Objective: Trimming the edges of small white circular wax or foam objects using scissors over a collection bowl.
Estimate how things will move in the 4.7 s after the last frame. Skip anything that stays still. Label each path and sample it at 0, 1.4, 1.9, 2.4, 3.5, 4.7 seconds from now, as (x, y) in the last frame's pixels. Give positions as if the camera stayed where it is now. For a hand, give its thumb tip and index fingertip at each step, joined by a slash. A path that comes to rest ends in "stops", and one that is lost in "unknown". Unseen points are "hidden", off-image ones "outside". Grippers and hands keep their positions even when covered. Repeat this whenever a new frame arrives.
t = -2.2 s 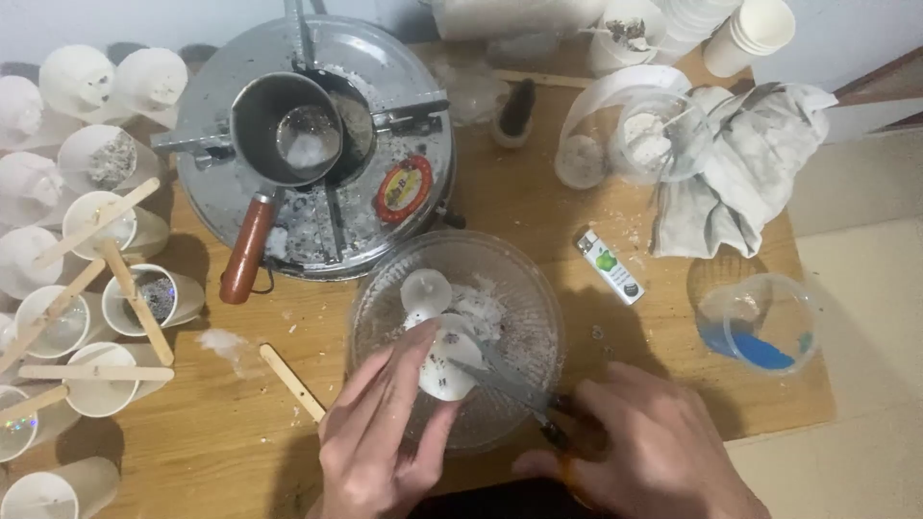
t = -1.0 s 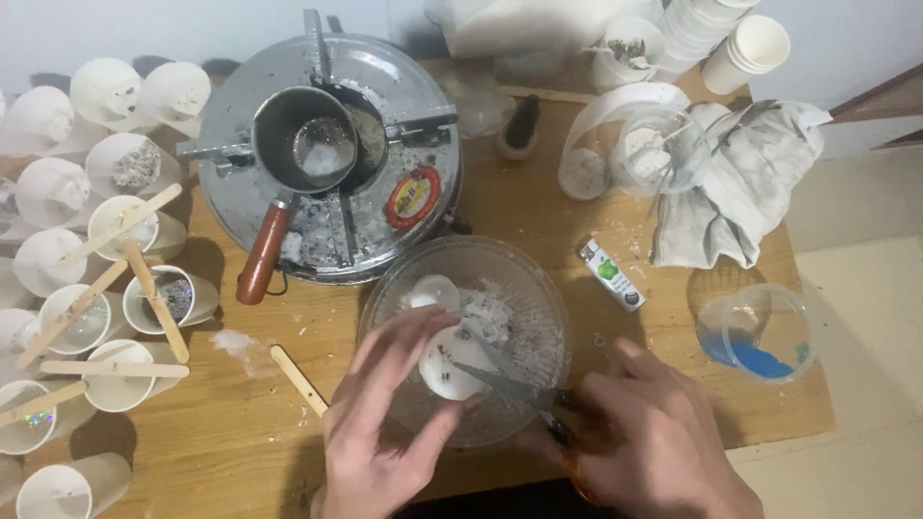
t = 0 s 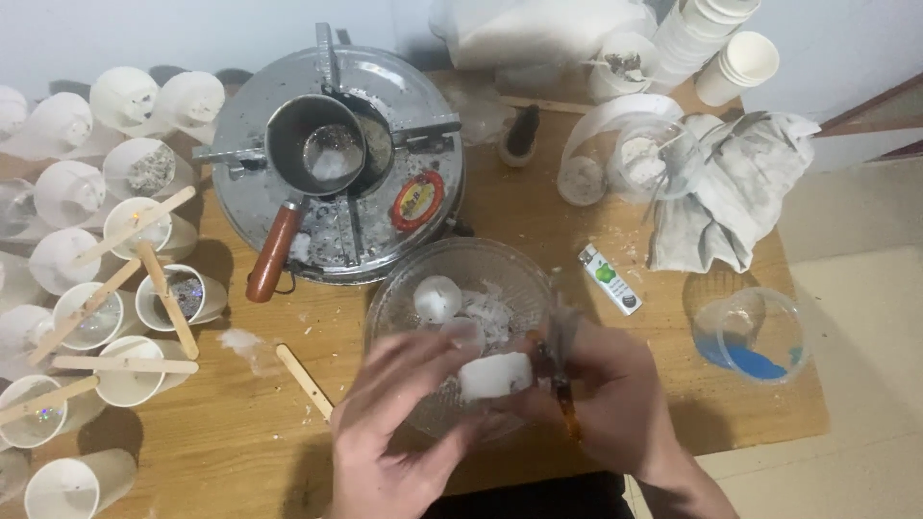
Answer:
orange-handled scissors: (560, 368) (567, 391) (565, 387) (566, 390) (531, 399) (491, 311)
white wax disc with wick: (495, 376) (476, 373) (489, 382) (471, 374) (434, 336) (463, 368)
left hand: (489, 409)/(470, 350) (461, 396)/(451, 356) (499, 419)/(472, 361) (487, 403)/(487, 365) (447, 366)/(415, 332) (444, 367)/(455, 362)
right hand: (498, 404)/(509, 364) (545, 446)/(581, 386) (600, 413)/(632, 379) (607, 424)/(647, 417) (583, 447)/(597, 416) (585, 216)/(594, 232)

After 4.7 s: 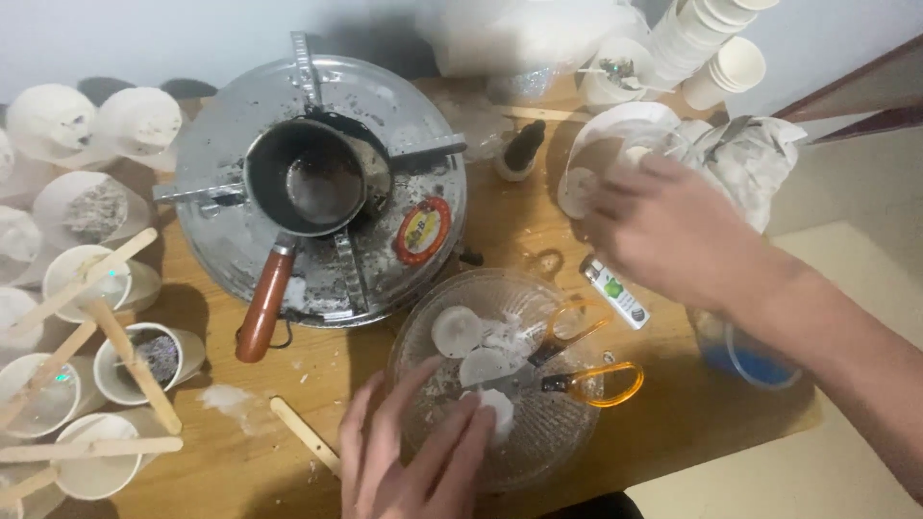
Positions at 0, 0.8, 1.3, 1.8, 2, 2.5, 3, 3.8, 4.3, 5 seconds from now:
orange-handled scissors: (537, 373) (537, 373) (533, 397) (551, 384) (555, 367) (543, 376) (649, 392) (564, 468) (549, 461) (560, 476)
white wax disc with wick: (492, 414) (486, 424) (483, 430) (483, 430) (483, 430) (483, 430) (483, 430) hidden hidden hidden
left hand: (481, 423)/(491, 416) (527, 417)/(522, 405) (464, 408)/(466, 408) (461, 393)/(466, 387) (462, 389)/(461, 383) (459, 393)/(456, 385) (465, 404)/(475, 389) (506, 374)/(511, 408) (491, 379)/(499, 415) (495, 380)/(509, 406)
right hand: (595, 233)/(607, 250) (530, 398)/(525, 395) (523, 370)/(532, 361) (607, 405)/(582, 355) (619, 388)/(580, 330) (568, 325)/(561, 307) (685, 439)/(696, 409) outside (532, 518)/(598, 515) outside

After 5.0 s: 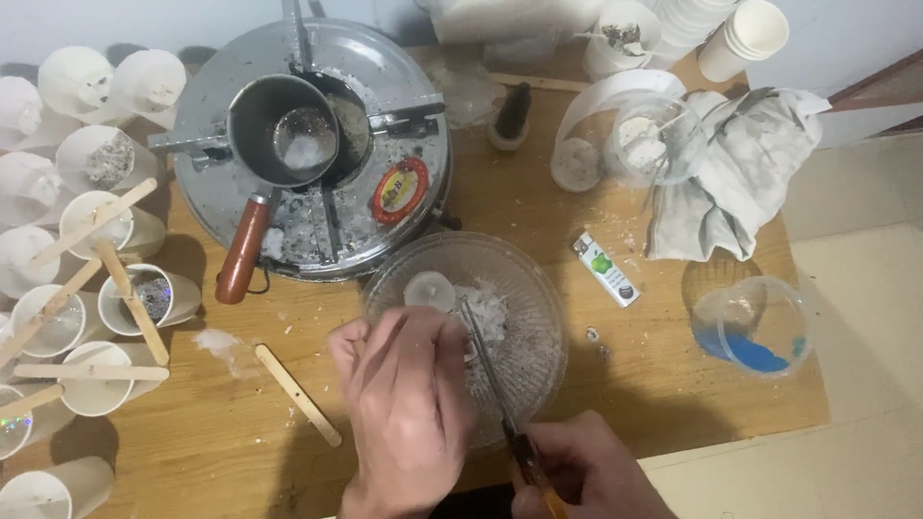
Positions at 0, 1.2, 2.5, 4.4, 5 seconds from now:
orange-handled scissors: (512, 432) (507, 437) (513, 443) (556, 490) (579, 445)
left hand: (442, 327)/(456, 355) (439, 334)/(449, 345) (437, 320)/(448, 355) (486, 450)/(481, 403) (476, 399)/(511, 359)
right hand: (503, 495)/(537, 502) (495, 500)/(539, 508) (501, 498)/(568, 510) outside (580, 518)/(653, 496)

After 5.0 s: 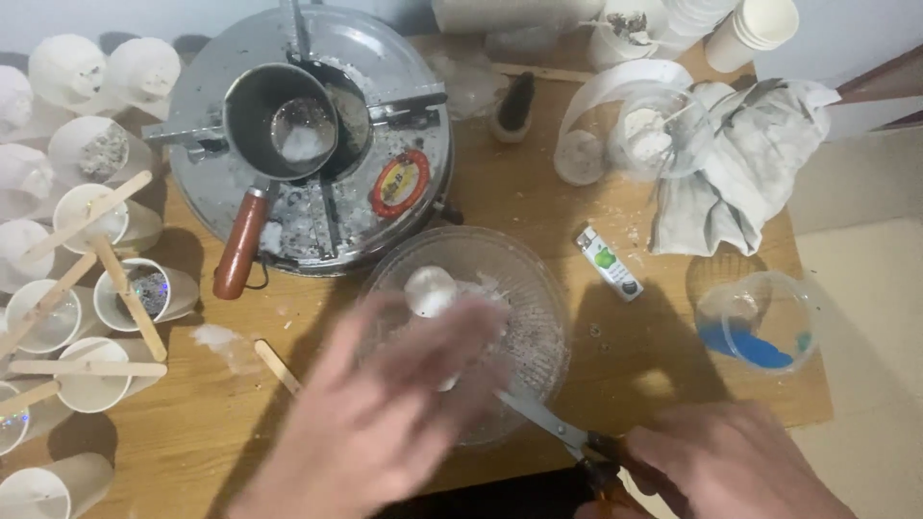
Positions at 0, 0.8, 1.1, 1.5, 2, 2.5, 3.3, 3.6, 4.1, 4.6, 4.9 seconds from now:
orange-handled scissors: (580, 441) (595, 413) (590, 413) (562, 412) (532, 420) (537, 427) (537, 409) (531, 415) (523, 416) stops
white wax disc with wick: (439, 366) (439, 366) (445, 367) (453, 363) (455, 376) (451, 374) (458, 360) (451, 363) (439, 348) (439, 348) (428, 340)
left hand: (476, 397)/(513, 356) (465, 396)/(405, 318) (463, 393)/(426, 342) (468, 381)/(441, 317) (482, 390)/(431, 347) (470, 383)/(430, 348) (480, 401)/(439, 324) (472, 408)/(429, 325) (457, 385)/(428, 317) (447, 376)/(431, 319) (426, 368)/(412, 315)
right hand: (581, 514)/(653, 492) (584, 480)/(638, 471) (577, 473)/(613, 457) (581, 455)/(594, 446) (517, 470)/(588, 457) (561, 471)/(601, 474) (527, 472)/(605, 461) (519, 490)/(603, 466) (529, 463)/(585, 464) (536, 463)/(579, 465) (512, 472)/(577, 485)

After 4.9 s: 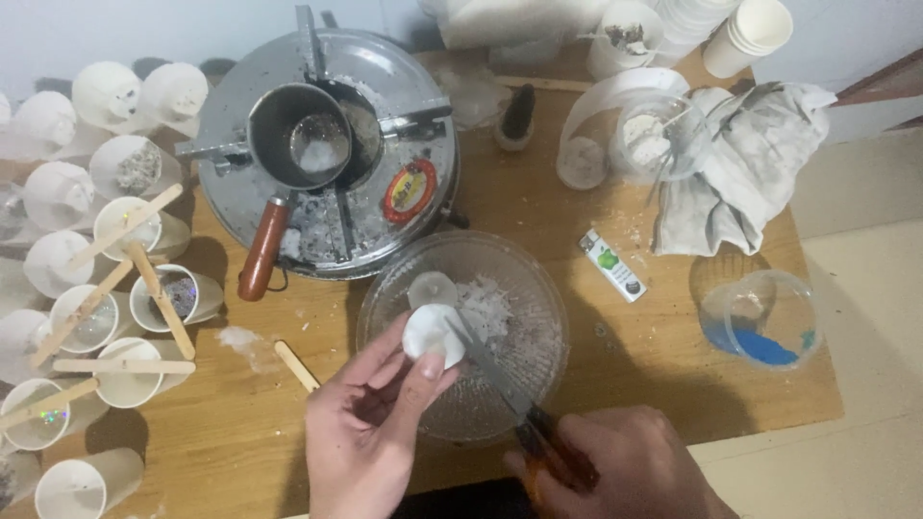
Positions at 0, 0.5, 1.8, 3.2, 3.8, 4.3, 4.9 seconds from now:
orange-handled scissors: (524, 412) (548, 394) (535, 386) (543, 412) (537, 421) (542, 412) (540, 406)
white wax disc with wick: (434, 336) (441, 330) (455, 340) (462, 352) (438, 353) (457, 356) (448, 346)
left hand: (433, 362)/(419, 314) (444, 366)/(429, 323) (459, 363)/(441, 319) (464, 375)/(452, 336) (441, 369)/(426, 338) (462, 382)/(443, 341) (456, 369)/(436, 339)
right hand: (519, 466)/(582, 479) (584, 439)/(583, 384) (552, 426)/(590, 432) (519, 479)/(611, 457) (524, 452)/(593, 459) (515, 474)/(604, 451) (525, 454)/(591, 443)

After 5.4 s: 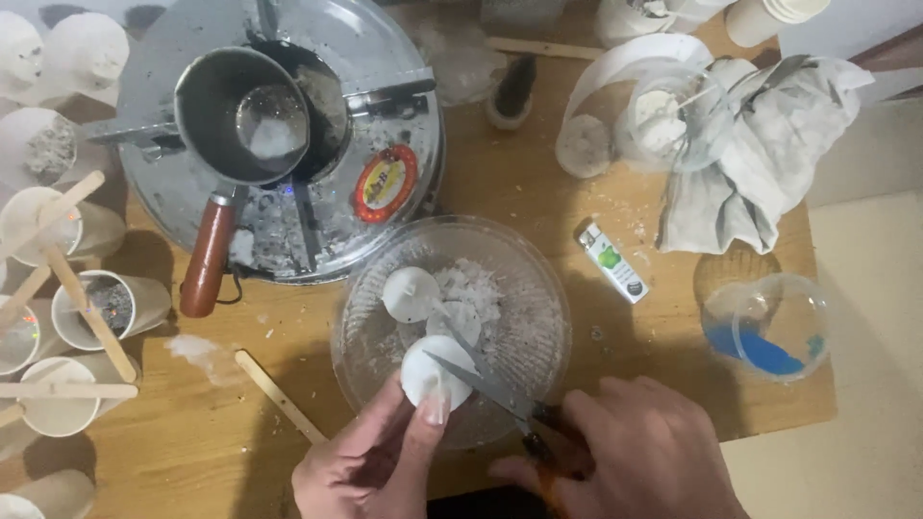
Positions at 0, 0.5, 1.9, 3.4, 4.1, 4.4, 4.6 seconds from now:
orange-handled scissors: (525, 414) (537, 420) (559, 319) (521, 314) (620, 344) (612, 436) (617, 454)
white wax disc with wick: (437, 373) (431, 375) (443, 387) (443, 393) (462, 390) (425, 395) hidden
left hand: (444, 404)/(411, 361) (439, 400)/(410, 357) (455, 411)/(437, 374) (462, 419)/(447, 379) (475, 408)/(454, 384) (484, 424)/(407, 360) (480, 442)/(449, 398)
right hand: (498, 474)/(588, 454) (515, 465)/(584, 455) (640, 310)/(668, 336) (624, 290)/(628, 377) (633, 361)/(683, 396) (599, 478)/(698, 457) (599, 503)/(687, 487)

